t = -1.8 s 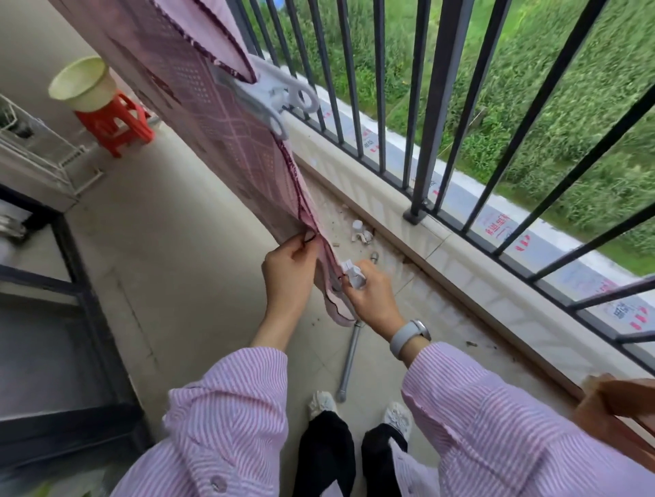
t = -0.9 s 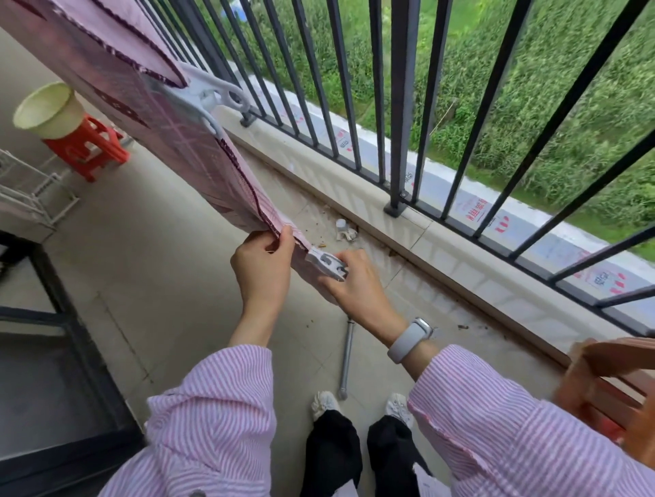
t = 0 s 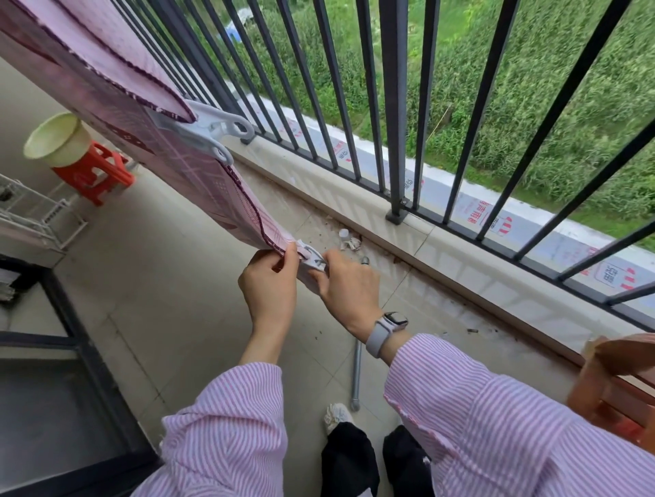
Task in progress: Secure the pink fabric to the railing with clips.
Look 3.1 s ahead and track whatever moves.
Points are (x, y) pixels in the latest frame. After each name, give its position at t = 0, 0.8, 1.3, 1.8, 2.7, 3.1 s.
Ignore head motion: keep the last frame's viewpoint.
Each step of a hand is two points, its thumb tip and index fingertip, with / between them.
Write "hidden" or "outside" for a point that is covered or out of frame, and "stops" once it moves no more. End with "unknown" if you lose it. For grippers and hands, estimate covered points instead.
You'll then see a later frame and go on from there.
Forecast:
pink patterned fabric: (164, 133) (305, 313) stops
left hand: (286, 243)/(292, 265) outside/(538, 466) outside outside/(539, 485) outside outside
right hand: (312, 261)/(326, 257) outside outside outside outside/(9, 253) outside

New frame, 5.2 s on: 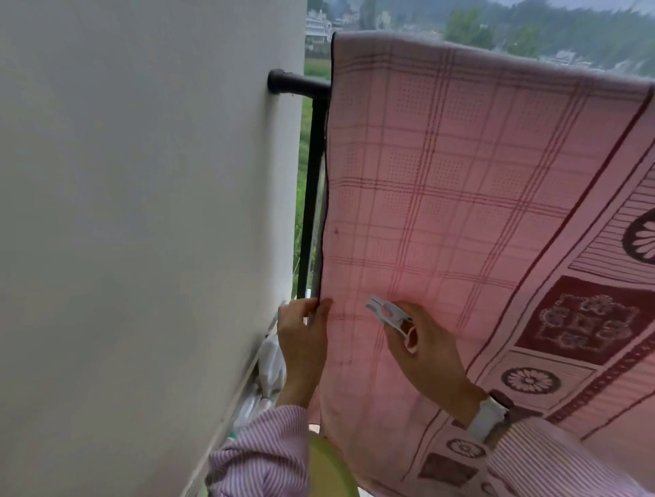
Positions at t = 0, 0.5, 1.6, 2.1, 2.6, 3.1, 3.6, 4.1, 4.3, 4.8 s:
white plastic clip: (391, 316) (358, 295) (361, 292) (352, 291) (346, 278) (342, 282) (340, 282) (317, 276) (316, 284) (330, 289)
pink patterned fabric: (486, 246) (465, 236) (446, 237) (444, 229) (440, 225) (419, 232) (415, 233) (409, 237) (411, 237) (436, 240)
left hand: (325, 301)/(323, 307) (313, 285)/(308, 289) (329, 261)/(341, 260) (326, 240)/(328, 226) (330, 246)/(336, 231) (321, 260)/(339, 271) (304, 251)/(313, 257) (294, 271)/(301, 267) (293, 271)/(303, 264) (292, 261)/(299, 258)
right hand: (385, 322)/(390, 304) (353, 301)/(361, 293) (341, 287)/(346, 302) (334, 287)/(333, 296) (326, 269)/(331, 280) (321, 271)/(328, 280) (320, 273)/(325, 281) (302, 273)/(301, 284) (299, 280)/(293, 277) (306, 296)/(317, 283)

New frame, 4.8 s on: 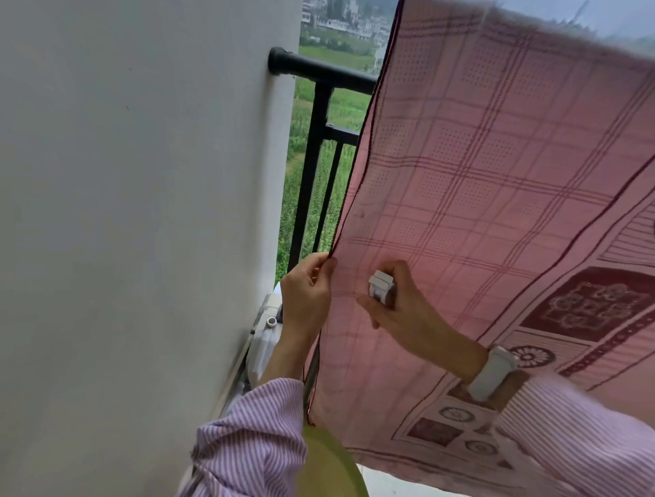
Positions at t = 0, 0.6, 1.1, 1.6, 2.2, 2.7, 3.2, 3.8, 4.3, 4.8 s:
white plastic clip: (382, 287) (339, 221) (344, 243) (355, 235) stops
pink patterned fabric: (491, 236) (506, 257) (495, 266) (530, 268) (375, 249) stops
left hand: (331, 257)/(337, 254) (329, 258)/(329, 250) (325, 266)/(328, 260) (331, 267)/(334, 263) outside outside outside outside outside outside
right hand: (355, 294)/(368, 281) (349, 221)/(342, 194) (340, 218)/(351, 207) (375, 238)/(348, 206) outside outside outside outside outside outside

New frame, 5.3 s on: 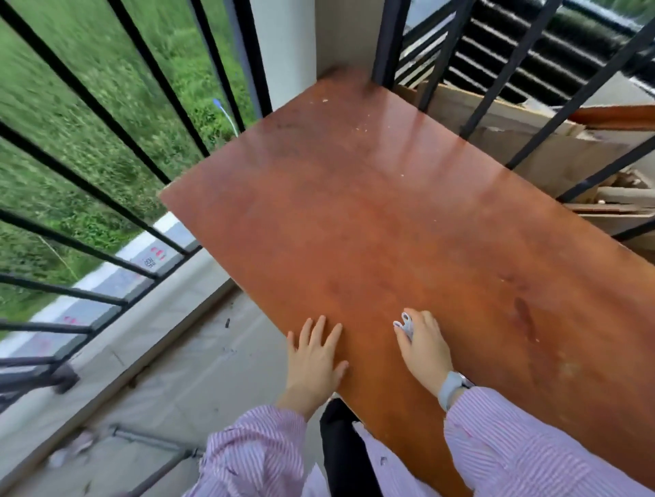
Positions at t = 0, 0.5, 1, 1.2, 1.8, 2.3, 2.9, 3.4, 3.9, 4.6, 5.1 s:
white plastic clip: (405, 326) outside hidden hidden hidden hidden hidden hidden hidden hidden hidden
left hand: (346, 354)/(337, 316) outside unknown
right hand: (399, 324)/(404, 311) outside unknown

